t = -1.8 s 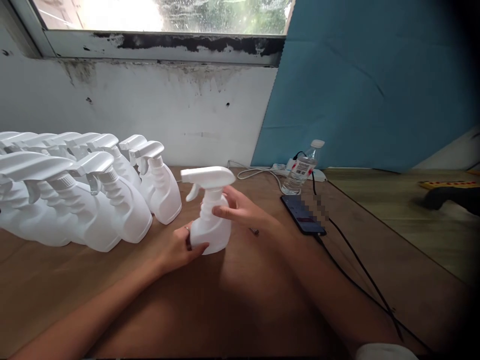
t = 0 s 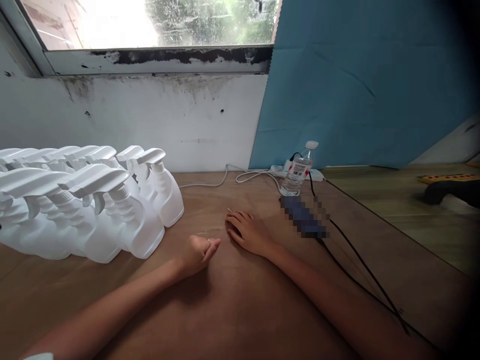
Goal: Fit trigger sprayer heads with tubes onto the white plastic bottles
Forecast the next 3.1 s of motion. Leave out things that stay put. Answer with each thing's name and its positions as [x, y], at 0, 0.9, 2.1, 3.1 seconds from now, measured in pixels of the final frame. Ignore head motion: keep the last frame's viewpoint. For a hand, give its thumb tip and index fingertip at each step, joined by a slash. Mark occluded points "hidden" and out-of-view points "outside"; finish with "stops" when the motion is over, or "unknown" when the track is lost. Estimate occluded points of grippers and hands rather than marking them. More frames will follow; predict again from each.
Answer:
white trigger spray bottle: [165, 191] [165, 191] [165, 191] [224, 211]
left hand: [218, 241]/[202, 255] [188, 208]/[214, 208] [200, 216]/[201, 217] [208, 227]/[198, 211]
right hand: [230, 229]/[225, 222] [271, 193]/[248, 190] [157, 182]/[163, 163] [259, 199]/[260, 201]

